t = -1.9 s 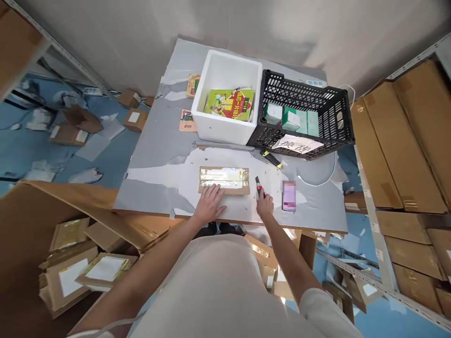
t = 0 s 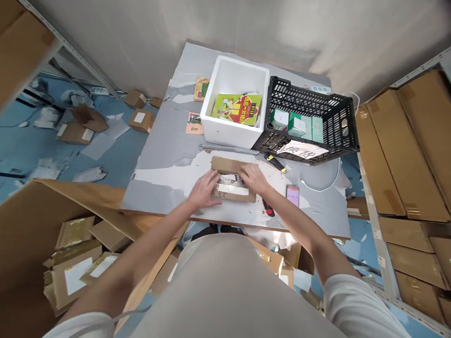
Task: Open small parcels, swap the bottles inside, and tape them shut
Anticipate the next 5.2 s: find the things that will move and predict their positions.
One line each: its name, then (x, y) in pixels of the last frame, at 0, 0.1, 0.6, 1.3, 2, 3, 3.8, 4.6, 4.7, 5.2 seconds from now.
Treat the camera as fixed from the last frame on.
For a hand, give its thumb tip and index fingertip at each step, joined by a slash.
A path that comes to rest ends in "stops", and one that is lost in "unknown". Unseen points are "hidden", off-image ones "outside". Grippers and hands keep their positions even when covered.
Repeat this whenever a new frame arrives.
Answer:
small cardboard parcel with handwriting: (233, 181) (233, 182) (232, 187) (234, 185) (233, 182) (232, 183) (233, 183) (234, 176) (234, 174) (236, 161)
green and white product box: hidden hidden hidden (248, 185) (248, 185) (227, 183) (230, 180) (238, 168) (251, 169) (235, 202)
crumpled white packing paper: (228, 178) (228, 178) (228, 178) (228, 178) (230, 186) (232, 170) stops
left hand: (221, 204)/(222, 177) (215, 202)/(220, 172) (212, 196)/(219, 169) (226, 200)/(220, 189) (219, 200)/(211, 173) (218, 204)/(210, 174) (220, 201)/(211, 174) (222, 191)/(215, 168) unknown
right hand: (240, 178)/(236, 174) (239, 193)/(237, 182) (239, 214)/(238, 210) (247, 200)/(251, 195) (251, 190)/(247, 183) (246, 183)/(243, 181) (236, 190)/(238, 177) (243, 181)/(242, 159) (258, 188)/(259, 160) (234, 213)/(230, 196)

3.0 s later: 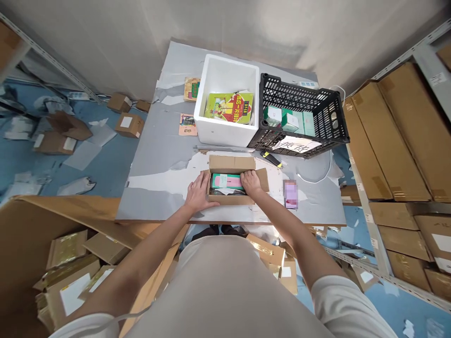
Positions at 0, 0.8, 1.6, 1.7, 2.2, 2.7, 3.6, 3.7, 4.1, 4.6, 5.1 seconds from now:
small cardboard parcel with handwriting: (232, 182) (233, 183) (233, 176) (234, 175) (240, 166) stops
green and white product box: (227, 182) (230, 179) (240, 167) (254, 168) (238, 202) (238, 203) (241, 197) (240, 198) stops
left hand: (219, 204)/(209, 174) (221, 201)/(209, 175) (222, 191)/(213, 169) unknown
right hand: (246, 181)/(242, 179) (236, 188)/(238, 176) (245, 179)/(242, 157) (261, 184)/(261, 157) (237, 211)/(231, 195) (239, 216)/(240, 192) (247, 202)/(243, 184) (244, 204)/(236, 189) (241, 210)/(230, 199) (244, 213)/(237, 202) (245, 201)/(237, 193)

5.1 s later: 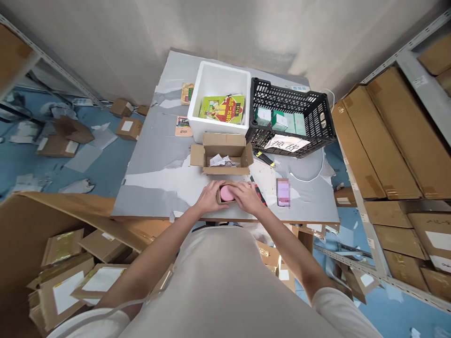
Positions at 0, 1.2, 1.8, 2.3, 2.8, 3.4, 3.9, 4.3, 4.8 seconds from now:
green and white product box: (226, 194) (227, 196) (209, 188) (209, 188) (209, 188) (209, 188) (209, 188) (222, 195) (224, 193)
pink bottle: (226, 193) (245, 163) (225, 161) (235, 170) (241, 166) (239, 166) (238, 169) (251, 163) (243, 181)
left hand: (228, 208)/(227, 183) (224, 214)/(226, 179) (239, 191)/(231, 173) (219, 187)/(222, 178) (224, 193)/(225, 179) (216, 187)/(222, 179) (210, 187)/(232, 187) (222, 190)/(224, 180) (232, 202)/(229, 179)
right hand: (234, 195)/(227, 188) (265, 183)/(263, 173) (251, 165)/(251, 145) (257, 148)/(255, 138) (258, 149)/(263, 139) (260, 153)/(264, 139) (264, 153)/(258, 137) (267, 153)/(275, 139) (250, 182)/(260, 171)

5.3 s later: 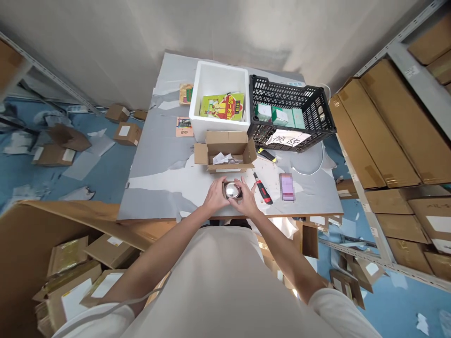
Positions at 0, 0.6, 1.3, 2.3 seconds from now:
left hand: (234, 200)/(228, 179) (229, 218)/(225, 187) (229, 204)/(221, 186) (232, 209)/(235, 188)
right hand: (231, 200)/(234, 184) (234, 211)/(237, 189) (237, 194)/(231, 190) (232, 206)/(236, 183)

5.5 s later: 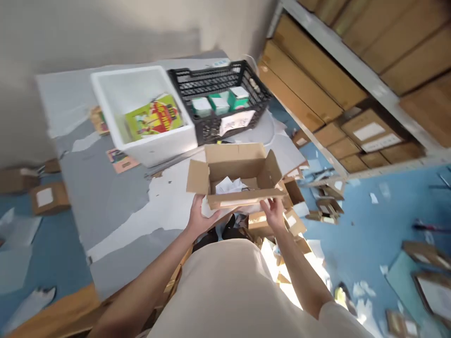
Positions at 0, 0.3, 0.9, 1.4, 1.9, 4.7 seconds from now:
small cardboard parcel with handwriting: (238, 178) (326, 208) (320, 233) (325, 247) (300, 227) hidden
left hand: (218, 210)/(210, 194) (295, 225)/(291, 196) (310, 225)/(305, 218) (301, 239)/(300, 220) (281, 205)/(271, 195) outside
right hand: (262, 203)/(269, 188) (329, 250)/(357, 242) (341, 255)/(336, 249) (344, 267)/(336, 274) (319, 238)/(324, 235) outside

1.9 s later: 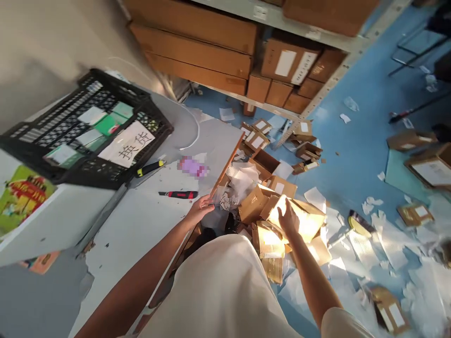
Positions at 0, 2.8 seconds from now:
left hand: (217, 205)/(212, 196) outside
right hand: (280, 208)/(286, 199) outside

